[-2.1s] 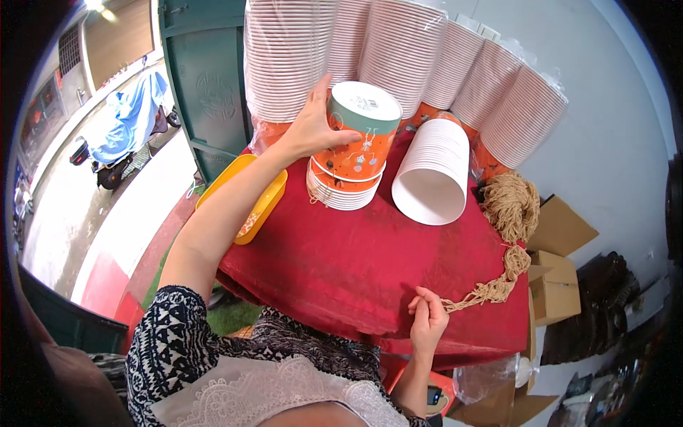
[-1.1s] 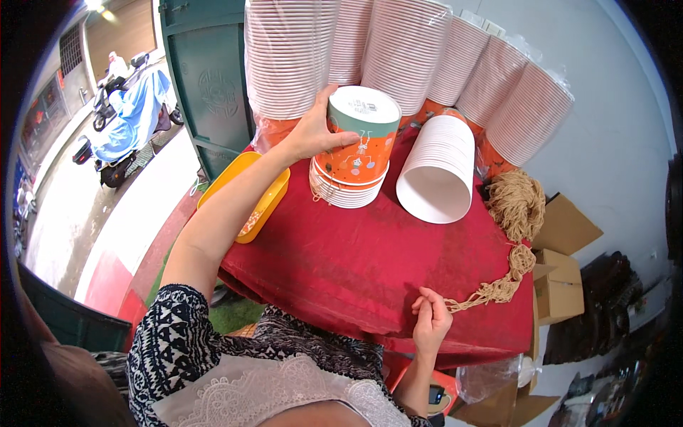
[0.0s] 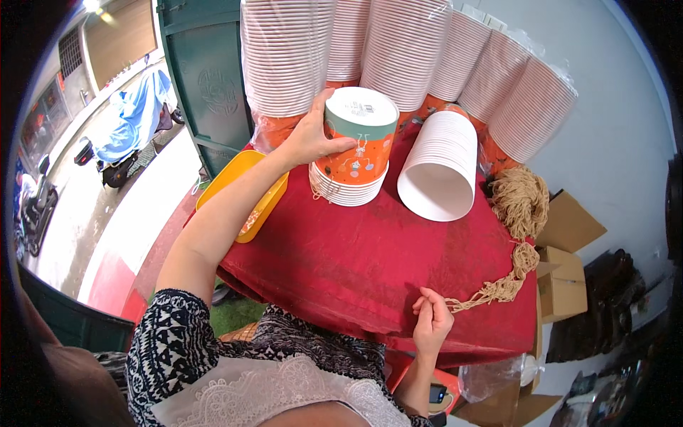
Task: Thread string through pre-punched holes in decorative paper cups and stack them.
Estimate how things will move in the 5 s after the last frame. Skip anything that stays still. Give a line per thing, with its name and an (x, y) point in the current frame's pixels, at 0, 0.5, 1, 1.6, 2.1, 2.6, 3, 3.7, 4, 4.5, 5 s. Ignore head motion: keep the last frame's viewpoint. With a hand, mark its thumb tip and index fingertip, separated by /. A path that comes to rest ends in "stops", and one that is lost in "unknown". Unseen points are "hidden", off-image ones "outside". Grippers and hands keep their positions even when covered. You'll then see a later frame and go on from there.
orange and green patterned paper cup: (437, 190) (437, 190) (437, 190) (437, 190) (438, 192) (439, 204) (436, 232) (390, 234) (385, 229) stops
left hand: (354, 145)/(332, 89) (354, 141)/(334, 89) (356, 144)/(331, 91) (405, 177)/(405, 165) (407, 170)/(402, 164) (402, 185)/(408, 171) (396, 222)/(402, 195) (352, 221)/(351, 190) (360, 234)/(363, 233) (405, 314)/(413, 309) (427, 318)/(424, 314)
right hand: (426, 299)/(422, 290) (426, 300)/(421, 290) (425, 299)/(419, 291) (440, 265)/(442, 259) (460, 207)/(467, 213) (461, 224)/(470, 208) (466, 252)/(452, 249) (446, 229)/(420, 242) (485, 263)/(480, 260) (488, 300)/(492, 301) (486, 304)/(491, 305)

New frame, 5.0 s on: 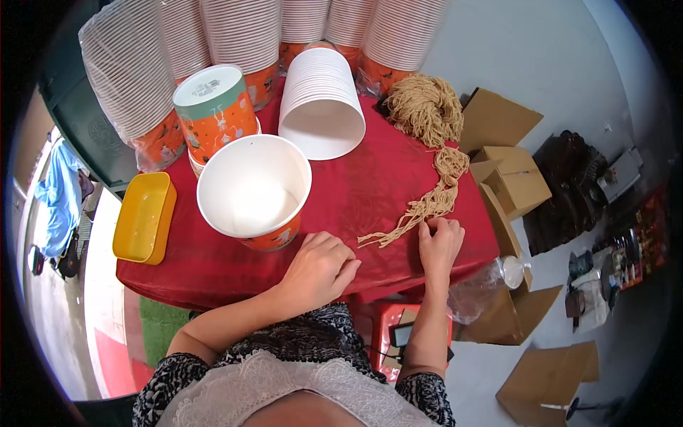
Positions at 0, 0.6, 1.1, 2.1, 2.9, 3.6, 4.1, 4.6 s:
piece of tan string: hidden hidden (391, 237) (289, 294) (277, 271) (299, 257) (296, 252) (300, 245)
left hand: (353, 265)/(348, 261) (390, 232)/(386, 247) (387, 251)/(382, 260) (272, 298)/(269, 294) (248, 262)/(236, 268) (264, 257)/(261, 247) (256, 237)/(266, 225) (284, 243)/(279, 242)
right hand: (426, 224)/(431, 224) (398, 244)/(401, 241) (420, 206)/(430, 194) (297, 294)/(294, 288) (283, 275)/(281, 275) (301, 262)/(309, 271) (300, 253)/(306, 266) (297, 246)/(303, 254)

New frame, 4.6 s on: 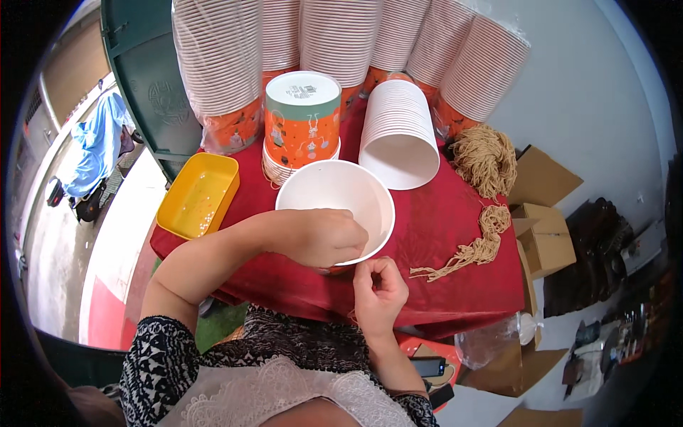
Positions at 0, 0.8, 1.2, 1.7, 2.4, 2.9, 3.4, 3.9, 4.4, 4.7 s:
orange and green patterned paper cup: (337, 211) (337, 212) (339, 217) (352, 193) (338, 204) (344, 205) stops
piece of tan string: (363, 264) (361, 260) (363, 309) (372, 302) (369, 311) (371, 312) (383, 302) (389, 291) (327, 281) (339, 286)
left hand: (351, 259)/(344, 257) (353, 257)/(354, 257) (355, 269)/(343, 267) (350, 248)/(343, 248) (349, 251)/(343, 252) (355, 250)/(350, 254) (358, 245)/(355, 251) (365, 263)/(359, 257) (361, 252)/(356, 250) (358, 256)/(356, 254)
right hand: (360, 264)/(364, 273) (358, 261)/(361, 274) (378, 251)/(362, 277) (364, 243)/(368, 264) (373, 259)/(372, 256) (367, 261)/(367, 256) (367, 256)/(369, 249) (385, 252)/(381, 244) (319, 329)/(312, 317) (379, 256)/(377, 245)

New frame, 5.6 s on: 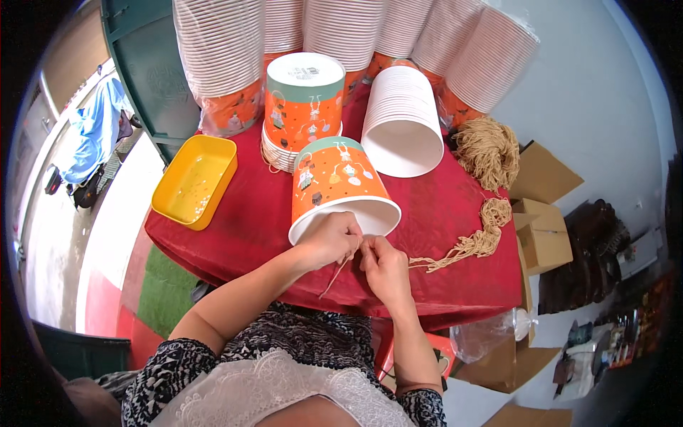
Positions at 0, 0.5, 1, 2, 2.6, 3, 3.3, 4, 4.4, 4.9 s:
piece of tan string: (337, 272) (330, 281) (328, 286) (332, 276) (341, 272) (343, 269) (351, 265) (343, 273) (376, 268) (354, 288)
left hand: (355, 239)/(355, 243) (355, 243)/(355, 242) (344, 245)/(349, 235) (350, 238)/(343, 233) (348, 242)/(343, 242) (357, 236)/(352, 237) stops
right hand: (367, 245)/(367, 245) (371, 236)/(369, 230) (367, 238)/(364, 223) (364, 240)/(363, 237) (366, 250)/(367, 243) (367, 251)/(368, 242) (369, 243)/(370, 241) (368, 248)/(371, 249) (397, 248)/(399, 244) (361, 242)/(365, 235)

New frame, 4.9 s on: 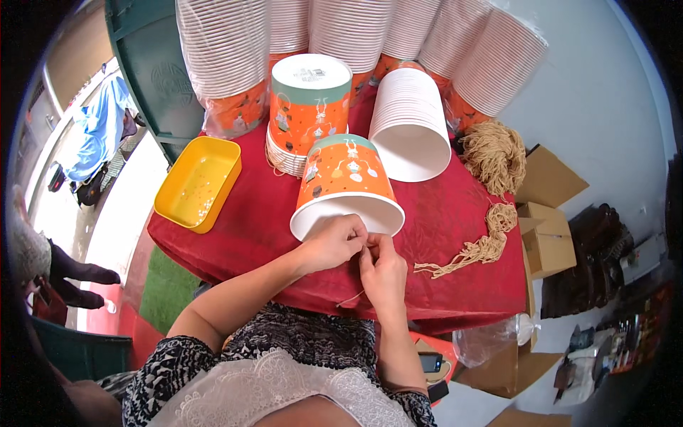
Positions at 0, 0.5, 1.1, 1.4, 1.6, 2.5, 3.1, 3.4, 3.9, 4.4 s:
orange and green patterned paper cup: (346, 186) (345, 185) (341, 184) (340, 184) (340, 184) (339, 185) (336, 185) (335, 185) (336, 188) (344, 212)
piece of tan string: (359, 292) (357, 293) (357, 291) (355, 293) (356, 294) (363, 289) (367, 284) (368, 283) (365, 276) (366, 292)
left hand: (359, 240)/(359, 241) (358, 232)/(360, 236) (352, 242)/(349, 241) (352, 242)/(350, 241) (351, 241)/(349, 240) (353, 245)/(352, 245) (349, 237)/(343, 239) (348, 234)/(342, 236) (354, 253)/(350, 247) (339, 247)/(353, 184)
right hand: (366, 247)/(371, 239) (368, 241)/(368, 239) (366, 240)/(368, 239) (363, 244)/(365, 238) (364, 246)/(366, 240) (366, 240)/(364, 242) (377, 252)/(379, 254) (379, 250)/(382, 254) (377, 220)/(378, 229) (390, 217)/(396, 205)

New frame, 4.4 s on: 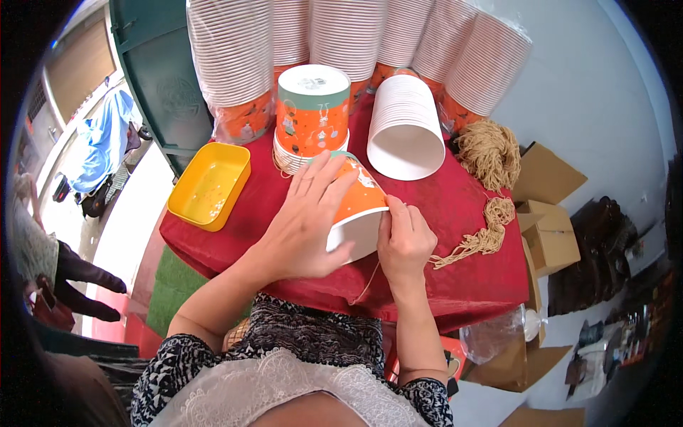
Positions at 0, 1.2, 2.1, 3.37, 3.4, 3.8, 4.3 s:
orange and green patterned paper cup: (347, 205) (349, 189) (349, 189) (358, 190) (361, 191) stops
piece of tan string: (370, 281) (393, 247) (374, 242) (400, 207) (400, 209) (409, 205) (409, 204)
left hand: (343, 237)/(354, 176) (325, 269)/(333, 260) (362, 294)/(361, 287) (330, 203)/(338, 202) (331, 204)/(339, 203) (333, 210)/(340, 211) (329, 218)/(340, 217)
right hand: (389, 209)/(394, 197) (425, 270)/(406, 281) (377, 290)/(379, 277) (441, 246)/(440, 249) (425, 250)/(427, 252) (393, 249)/(399, 249) (392, 243)/(394, 245)

